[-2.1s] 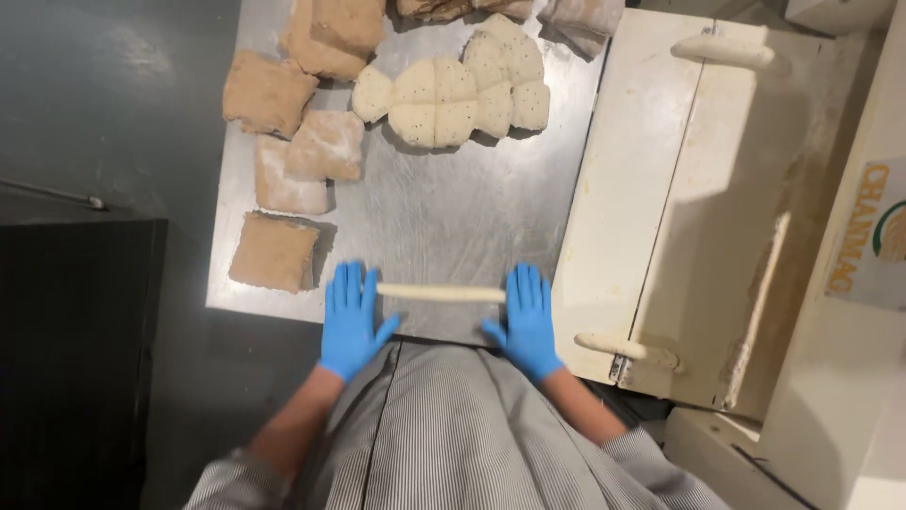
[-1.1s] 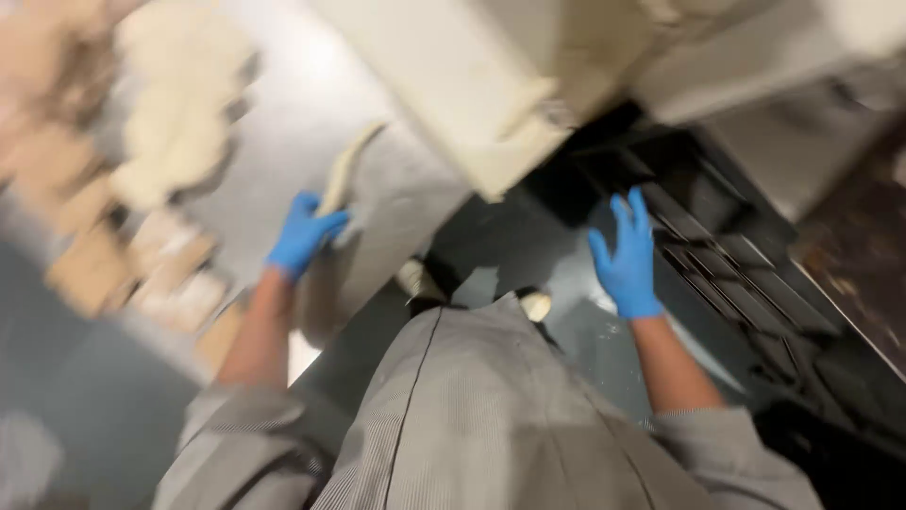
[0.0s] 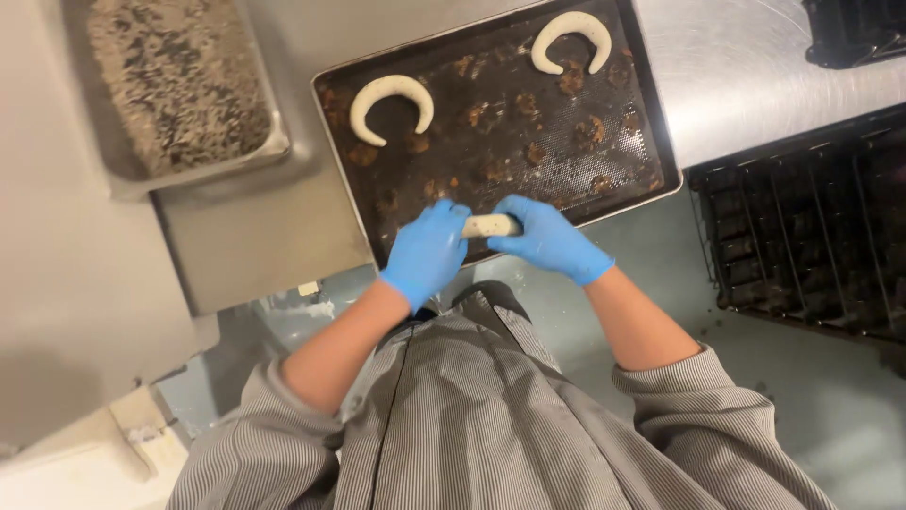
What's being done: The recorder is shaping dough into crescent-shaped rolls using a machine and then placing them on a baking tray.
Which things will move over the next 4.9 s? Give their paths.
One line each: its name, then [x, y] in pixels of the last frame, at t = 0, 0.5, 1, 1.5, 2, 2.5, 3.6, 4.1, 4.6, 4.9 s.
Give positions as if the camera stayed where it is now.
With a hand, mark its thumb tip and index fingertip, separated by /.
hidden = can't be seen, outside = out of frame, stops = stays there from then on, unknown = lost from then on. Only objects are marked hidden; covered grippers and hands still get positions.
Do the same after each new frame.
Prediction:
pale seeded dough rope: [486, 225] [505, 93] [503, 74] [501, 84] [483, 121] stops
left hand: [462, 239]/[467, 213] [487, 113]/[480, 97] [460, 139]/[472, 119] [484, 142]/[474, 142] [410, 231]/[424, 218] outside/[239, 505] outside outside outside outside
right hand: [490, 246]/[492, 225] [515, 110]/[518, 95] [553, 124]/[529, 114] [533, 135]/[527, 123] [438, 260]/[423, 233] outside/[201, 504] outside outside outside outside

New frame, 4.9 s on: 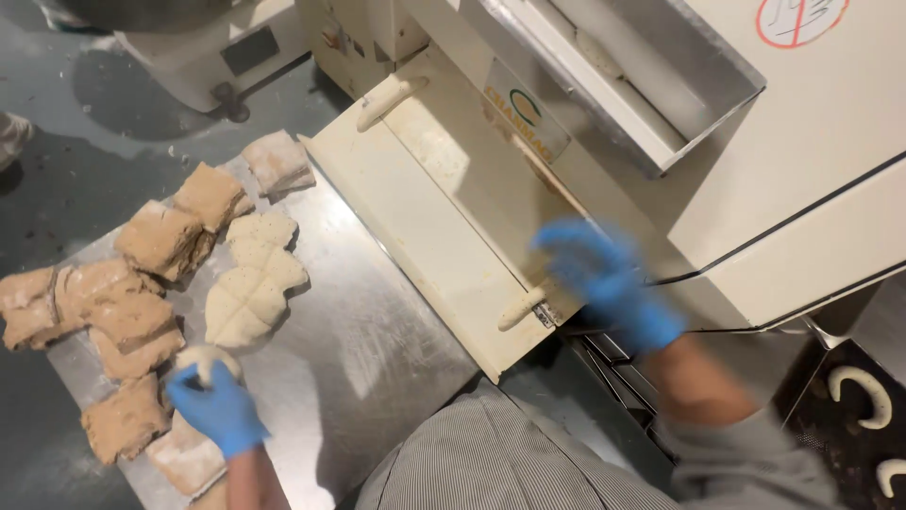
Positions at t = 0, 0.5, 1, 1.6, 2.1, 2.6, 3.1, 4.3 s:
pale seeded dough piece: [207, 364] [478, 354] [558, 341] [601, 60] hidden hidden hidden hidden
pale seeded dough piece: [241, 329] [241, 329] [241, 329] [250, 338] [327, 335] outside [577, 452] hidden
pale seeded dough piece: [266, 305] [266, 305] [266, 305] [266, 305] [266, 305] [266, 305] [266, 305] [470, 386]
left hand: [215, 366]/[203, 371] [461, 349]/[462, 310] [354, 285]/[350, 282] [239, 326]/[239, 322] [315, 333]/[318, 324] [450, 388]/[462, 359] [408, 317]/[374, 289] [454, 368]/[447, 337]
right hand: [556, 269]/[547, 241] [470, 368]/[474, 318] [580, 337]/[567, 324] [604, 120]/[620, 89] [551, 360]/[550, 334] [484, 390]/[480, 369] [555, 323]/[545, 296] [457, 388]/[447, 338]

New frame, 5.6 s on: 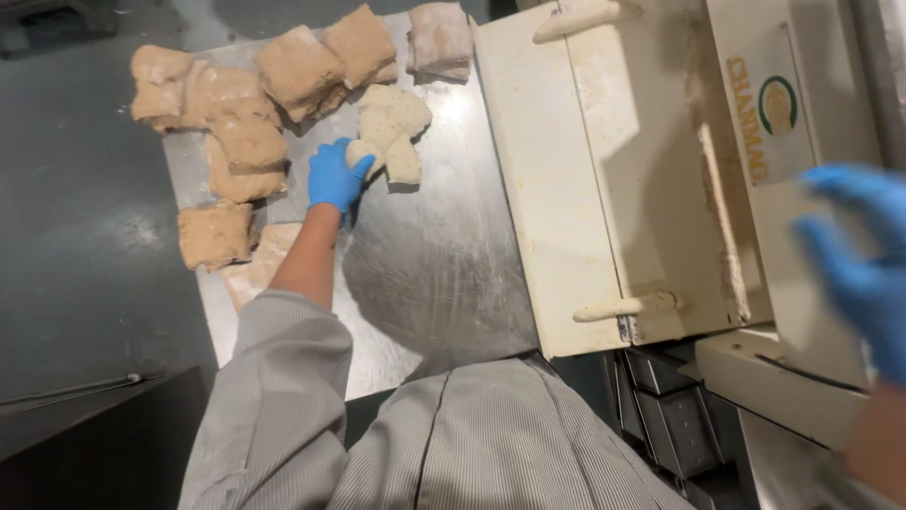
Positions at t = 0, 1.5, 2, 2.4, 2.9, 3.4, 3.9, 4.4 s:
large pale seeded dough lump: [371, 156] [539, 339] [665, 466] outside outside [898, 502] [837, 409] [772, 369]
left hand: [370, 158]/[346, 139] [474, 327]/[479, 299] [588, 417]/[597, 391] [644, 498]/[689, 465] [770, 469]/[789, 416] [772, 460]/[769, 368] [759, 429]/[817, 333] [682, 346]/[724, 345]
right hand: [769, 253]/[779, 218] [543, 363]/[539, 305] [626, 471]/[634, 434] outside/[715, 484] outside [797, 458]/[769, 412] [788, 410]/[808, 369] [845, 398]/[849, 365]

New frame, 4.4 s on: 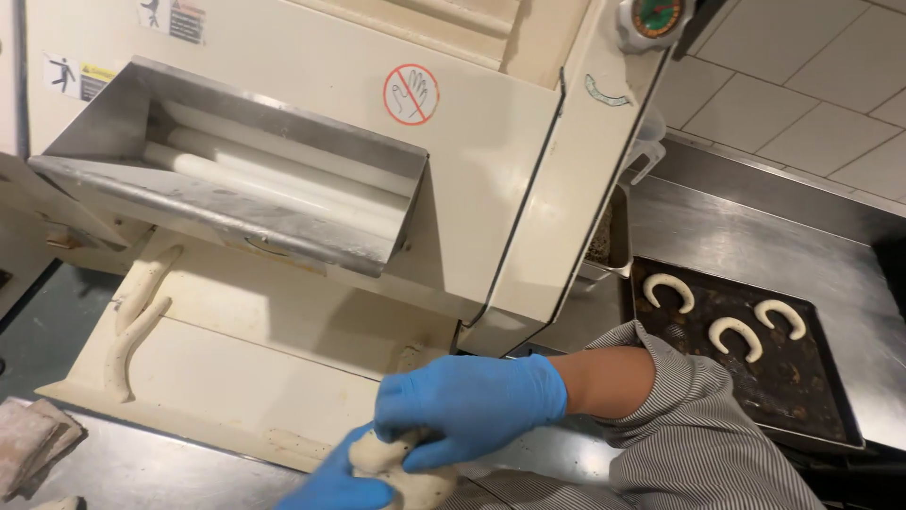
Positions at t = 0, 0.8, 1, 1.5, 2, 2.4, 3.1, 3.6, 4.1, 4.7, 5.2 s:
pale seeded dough rope: hidden [158, 423] [158, 423] [158, 423] [263, 413] [205, 458] outside outside outside outside outside
large pale seeded dough lump: [396, 465] [349, 321] [269, 231] [235, 251] hidden hidden hidden hidden hidden hidden hidden
left hand: [376, 482]/[395, 415] [340, 337]/[282, 314] [285, 267]/[230, 229] outside outside outside outside outside outside outside outside
right hand: [417, 467]/[393, 434] [372, 331]/[302, 291] [292, 237]/[259, 213] [331, 418]/[286, 421] [279, 416]/[298, 416] [222, 452]/[232, 435] outside outside/[268, 468] [277, 498]/[253, 441] outside/[283, 457] outside/[372, 477]

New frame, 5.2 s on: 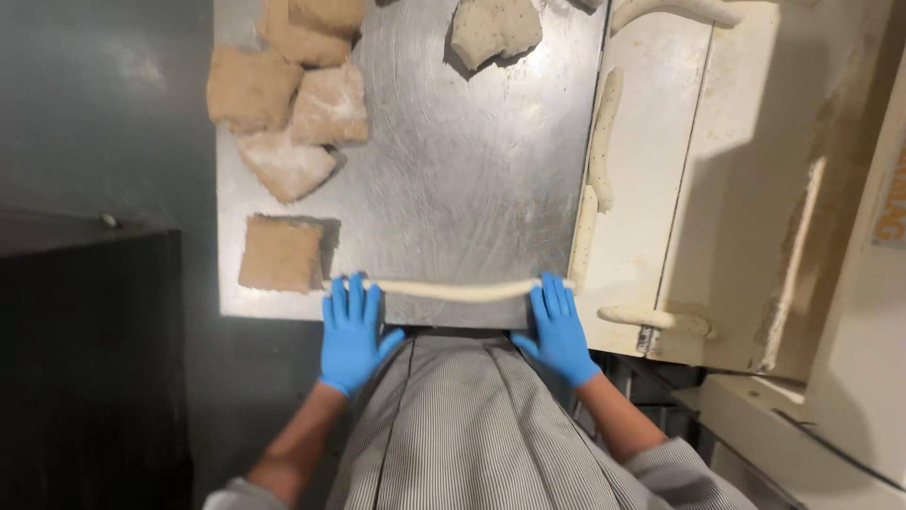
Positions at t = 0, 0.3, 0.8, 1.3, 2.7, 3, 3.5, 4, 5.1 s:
pale seeded dough rope: [453, 292] [456, 255] [441, 211] [585, 358] outside outside outside outside hidden
left hand: [402, 329]/[370, 279] [413, 271]/[375, 216] [443, 224]/[430, 214] [579, 394]/[585, 373] outside outside outside outside [548, 449]/[544, 423]
right hand: [511, 329]/[539, 275] [519, 236]/[541, 185] [600, 311]/[627, 283] outside outside outside outside outside [656, 435]/[655, 425]

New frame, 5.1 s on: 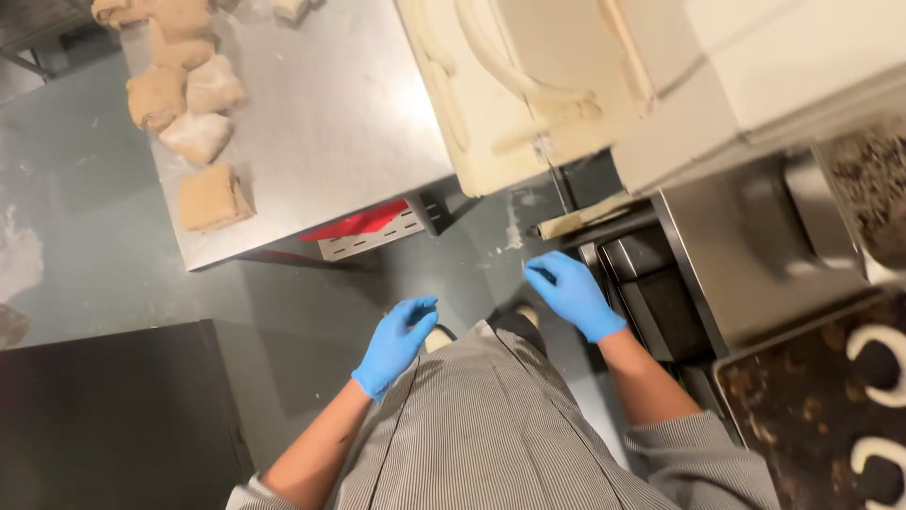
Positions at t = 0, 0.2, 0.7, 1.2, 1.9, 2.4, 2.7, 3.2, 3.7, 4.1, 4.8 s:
pale seeded dough rope: [453, 111] [453, 111] [376, 159] [315, 129] [256, 159] [241, 137] [243, 189] [226, 158] [228, 123] [271, 195] [226, 165]
left hand: [433, 317]/[431, 300] [374, 304]/[374, 291] [300, 272]/[298, 257] [233, 224]/[231, 209] [288, 189]/[273, 157] [253, 139]/[220, 107] [270, 243]/[248, 205] [232, 194]/[194, 163] [219, 146]/[174, 106] [274, 248]/[239, 211] [247, 199]/[235, 195]
right hand: [532, 270]/[533, 263] [469, 195]/[474, 187] [379, 145]/[389, 155] [333, 111]/[335, 120] [291, 185]/[276, 154] [288, 126]/[291, 76] [325, 238]/[327, 191] [313, 194]/[318, 142] [308, 106]/[321, 54] [366, 236]/[369, 190] [294, 113]/[290, 77]

